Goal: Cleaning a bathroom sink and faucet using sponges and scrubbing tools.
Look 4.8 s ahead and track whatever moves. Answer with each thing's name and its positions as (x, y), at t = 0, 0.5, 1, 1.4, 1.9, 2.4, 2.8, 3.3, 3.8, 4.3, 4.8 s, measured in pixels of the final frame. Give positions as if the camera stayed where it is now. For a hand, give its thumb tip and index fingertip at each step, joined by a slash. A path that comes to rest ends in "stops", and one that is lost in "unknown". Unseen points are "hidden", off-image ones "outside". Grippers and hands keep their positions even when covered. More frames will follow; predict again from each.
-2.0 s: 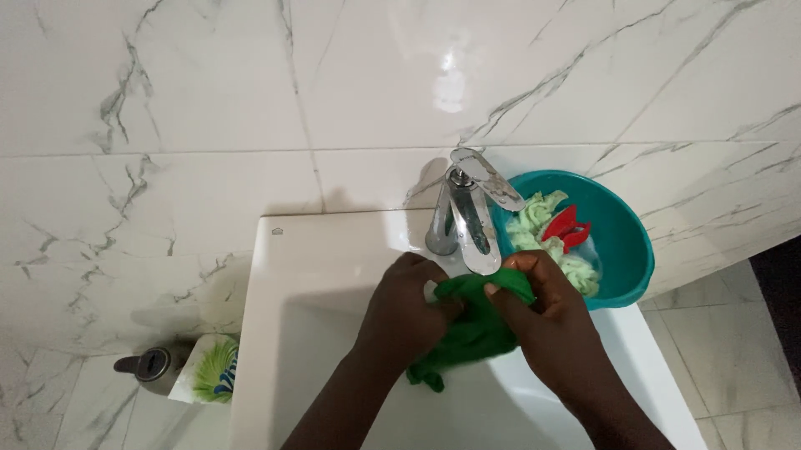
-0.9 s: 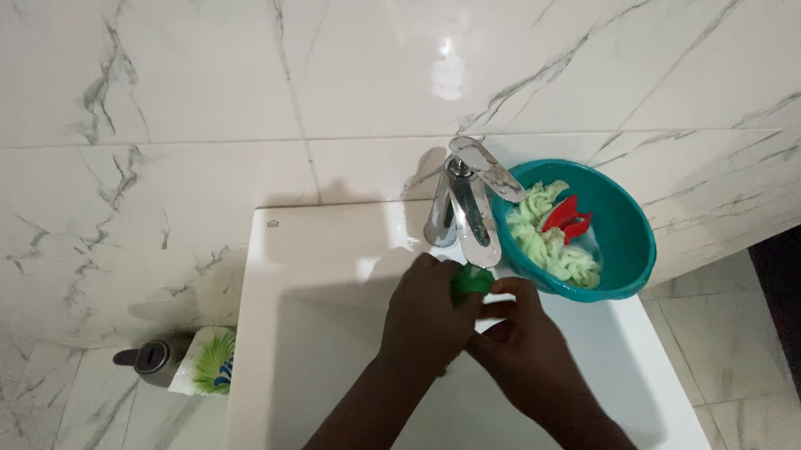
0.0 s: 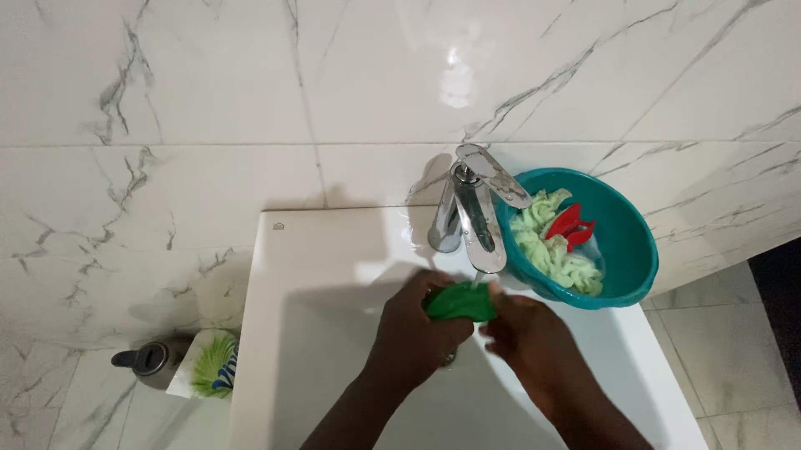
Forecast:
dark green cloth: (459, 302) (465, 299) (461, 279) (447, 340) (453, 336) (456, 330) (458, 327) (409, 409) (459, 339) (473, 337) (463, 338)
left hand: (473, 326)/(451, 284) (485, 324)/(453, 290) (468, 298)/(438, 279) (456, 284)/(468, 308) (476, 381)/(464, 372) (452, 374)/(442, 313) (464, 349)/(448, 328) (478, 398)/(474, 398) (449, 359)/(449, 345) (457, 334)/(461, 316) (470, 300)/(473, 313)
right hand: (498, 292)/(486, 321) (454, 336)/(474, 287) (511, 287)/(490, 269) (460, 369)/(456, 322) (452, 352)/(449, 281) (467, 361)/(476, 360) (459, 368)/(459, 331) (463, 363)/(444, 312) (464, 348)/(456, 325) (480, 381)/(480, 359) (454, 354)/(473, 321)

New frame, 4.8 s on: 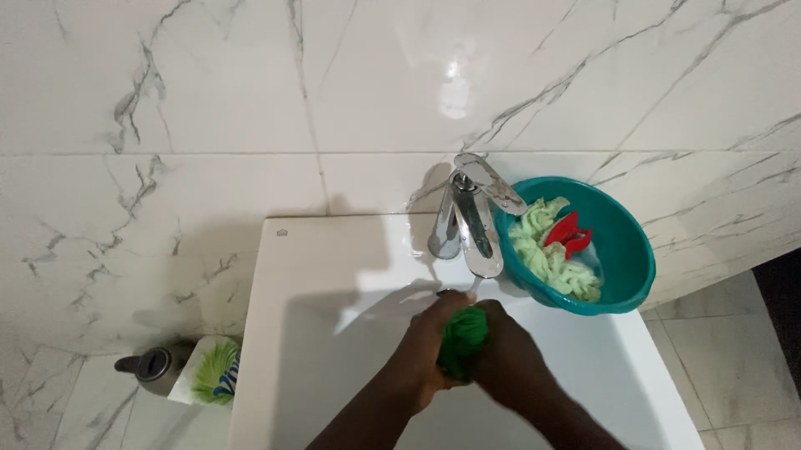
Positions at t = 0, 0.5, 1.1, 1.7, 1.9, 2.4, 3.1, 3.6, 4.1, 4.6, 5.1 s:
dark green cloth: (463, 340) (469, 326) (473, 342) (480, 335) (464, 312) (473, 297) (473, 296) (463, 329) (465, 321) (435, 326) (451, 339)
left hand: (470, 302)/(473, 316) (471, 299)/(459, 286) (448, 292)/(466, 314) (483, 319)/(476, 312) (483, 310)/(472, 287) (492, 294)/(477, 274) (485, 290)/(482, 276) (442, 291)/(458, 293) (469, 290)/(482, 315) (453, 300)/(445, 298) (487, 357)/(485, 339)
right hand: (455, 357)/(474, 325) (459, 336)/(464, 329) (495, 317)/(502, 316) (477, 375)/(487, 312) (493, 336)/(502, 294) (519, 262)/(527, 198) (526, 279)/(529, 213) (454, 363)/(472, 315) (461, 338)/(465, 301) (476, 330)/(471, 330) (487, 340)/(489, 320)

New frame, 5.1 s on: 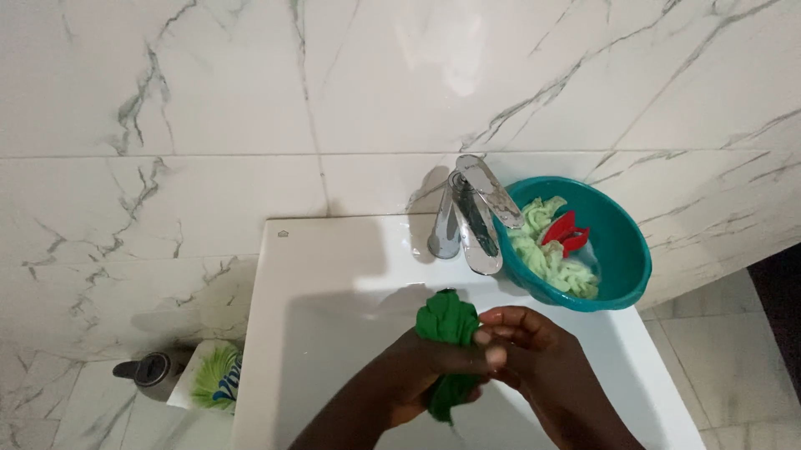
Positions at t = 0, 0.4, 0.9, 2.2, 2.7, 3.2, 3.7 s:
dark green cloth: (448, 340) (448, 368) (414, 417) (434, 400) (435, 400) (427, 356) (428, 344)
left hand: (484, 358)/(481, 340) (481, 383)/(484, 385) (469, 411)/(460, 399) (484, 413)/(476, 425) (459, 416)/(441, 408) (423, 375)/(414, 361) (412, 359)/(407, 331)
right hand: (484, 340)/(486, 321) (465, 379)/(449, 324) (467, 377)/(452, 341) (449, 368)/(424, 323) (448, 391)/(430, 342) (434, 357)/(437, 346) (419, 364)/(430, 357)

